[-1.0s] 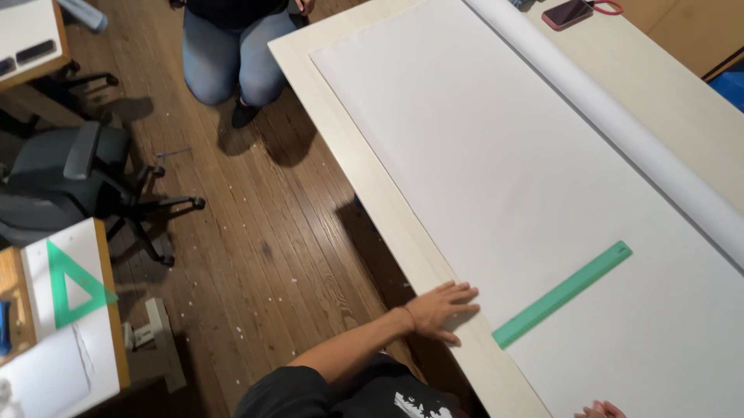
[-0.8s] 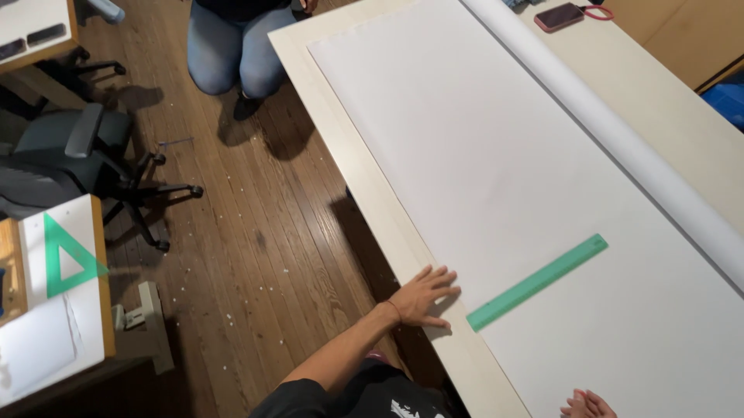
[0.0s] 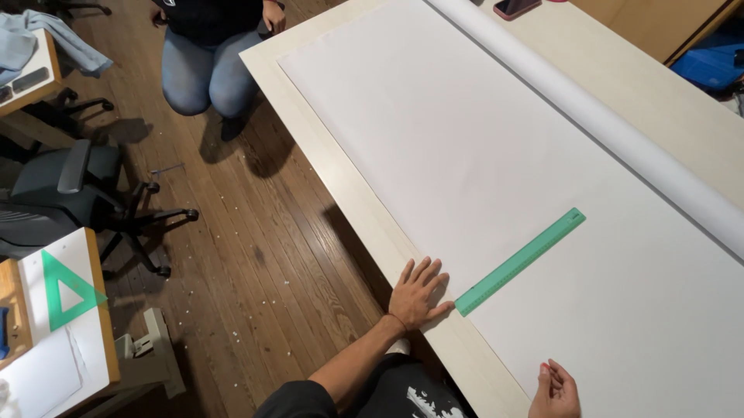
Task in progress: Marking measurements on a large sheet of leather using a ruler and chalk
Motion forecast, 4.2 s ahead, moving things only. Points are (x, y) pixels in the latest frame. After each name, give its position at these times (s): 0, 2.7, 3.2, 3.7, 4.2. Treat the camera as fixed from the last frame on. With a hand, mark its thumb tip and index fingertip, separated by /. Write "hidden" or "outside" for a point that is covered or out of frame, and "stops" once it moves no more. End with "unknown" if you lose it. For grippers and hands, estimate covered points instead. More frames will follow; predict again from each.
left hand: (455, 304)/(447, 274) (132, 194)/(142, 154) (160, 170)/(172, 133) (336, 136)/(357, 104) (489, 292)/(513, 251)

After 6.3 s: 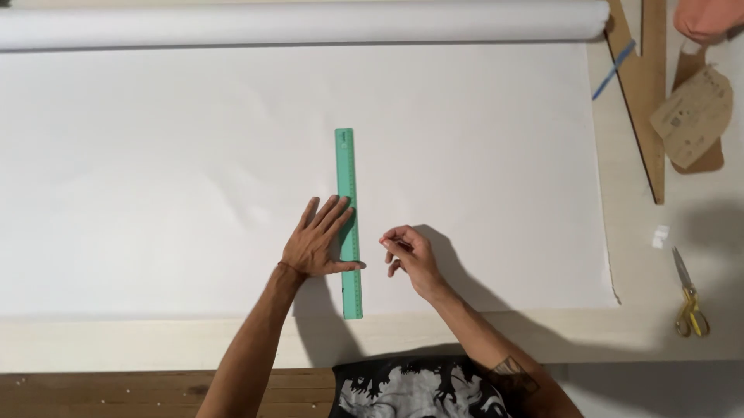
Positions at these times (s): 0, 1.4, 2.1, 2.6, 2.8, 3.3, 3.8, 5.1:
green straight ruler: (349, 223) (428, 205) (422, 214) (421, 210) stops
small pink chalk piece: (382, 240) (504, 232) (430, 130) (428, 129) (428, 128) (429, 129) (428, 128) (431, 122)
left hand: (363, 270)/(354, 209) (441, 261)/(429, 197) (437, 268)/(429, 206) (437, 266)/(427, 204) (437, 266)/(428, 204) (439, 256)/(428, 198) stops
right hand: (383, 241)/(385, 236) (505, 232)/(509, 233) (429, 130)/(430, 126) (431, 129)/(428, 127) (432, 129)/(429, 127) (431, 130)/(428, 129) (431, 129)/(427, 128) (433, 122)/(430, 121)

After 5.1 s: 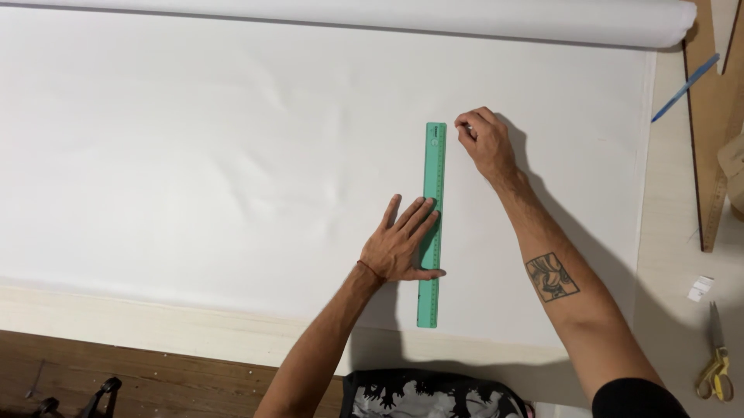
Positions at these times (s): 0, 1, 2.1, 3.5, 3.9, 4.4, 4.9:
green straight ruler: (431, 225) (430, 225) (429, 231) (296, 233) (275, 215) (268, 220) (264, 222)
small pink chalk piece: (458, 127) (460, 127) (507, 328) hidden hidden hidden hidden
left hand: (445, 275)/(440, 213) (444, 275)/(438, 212) (439, 279)/(435, 215) (282, 328)/(266, 315) (269, 282)/(272, 225) (261, 286)/(275, 223) (258, 289)/(272, 223)
right hand: (460, 127)/(457, 126) (459, 127)/(458, 126) (506, 335)/(507, 327) (306, 298)/(305, 292) (276, 294)/(280, 290) (282, 293)/(281, 294) (282, 293)/(280, 296)

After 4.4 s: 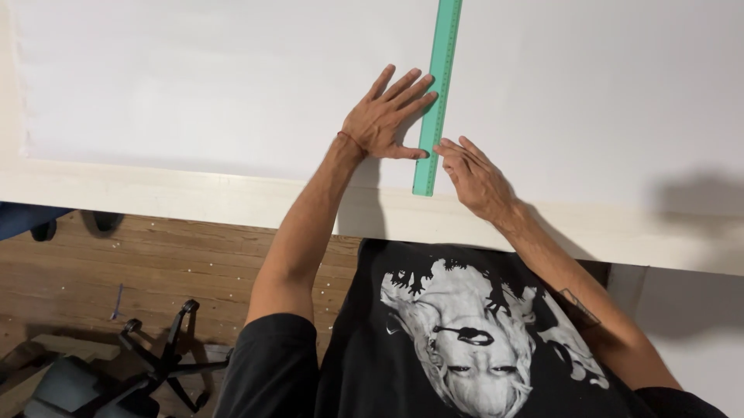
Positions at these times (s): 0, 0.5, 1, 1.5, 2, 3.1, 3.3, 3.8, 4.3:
green straight ruler: (438, 84) (435, 86) (435, 80) (432, 94) (426, 91) (444, 103) stops
left hand: (426, 160)/(437, 92) (426, 161)/(435, 92) (428, 165)/(436, 97) (422, 166)/(431, 99) (416, 162)/(424, 94) (290, 303)/(207, 233) outside (201, 408)/outside (211, 360)/(136, 370)
right hand: (447, 166)/(446, 167) (447, 166)/(447, 169) (439, 168)/(442, 167) (445, 172)/(437, 158) (442, 166)/(433, 145) (472, 121)/(471, 114) (452, 111)/(454, 105) (393, 159)/(392, 155) (396, 190)/(393, 188)

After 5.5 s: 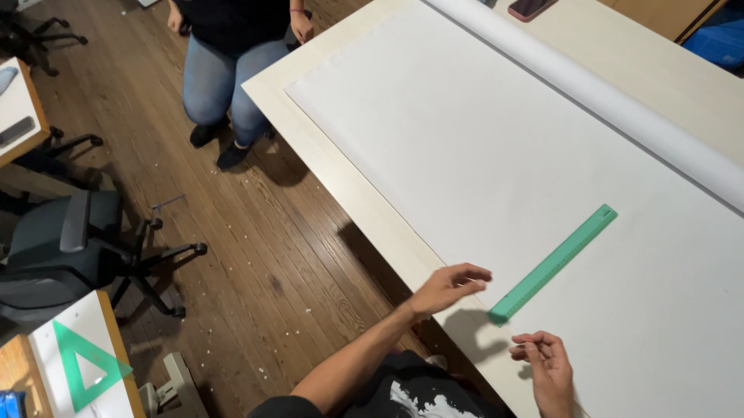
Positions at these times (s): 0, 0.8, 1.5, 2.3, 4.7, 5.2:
left hand: (483, 285)/(491, 276) (539, 247)/(549, 223) (580, 255)/(598, 219) (666, 313)/(671, 266) outside outside/(689, 414)
right hand: (530, 343)/(530, 340) (584, 369)/(585, 367) (578, 334)/(576, 334) (570, 316)/(568, 315) unknown

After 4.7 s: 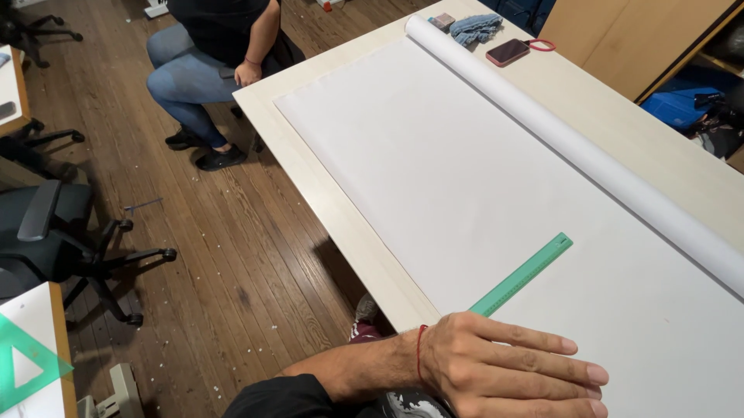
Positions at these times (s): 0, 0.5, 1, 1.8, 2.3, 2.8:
green straight ruler: (511, 284) (511, 284) (511, 284) (510, 286) (532, 296) (522, 288)
left hand: (568, 410)/(603, 406) outside/(578, 392) (544, 415)/(560, 375) (486, 317)/(520, 282) (504, 335)/(537, 297) (497, 322)/(529, 285)

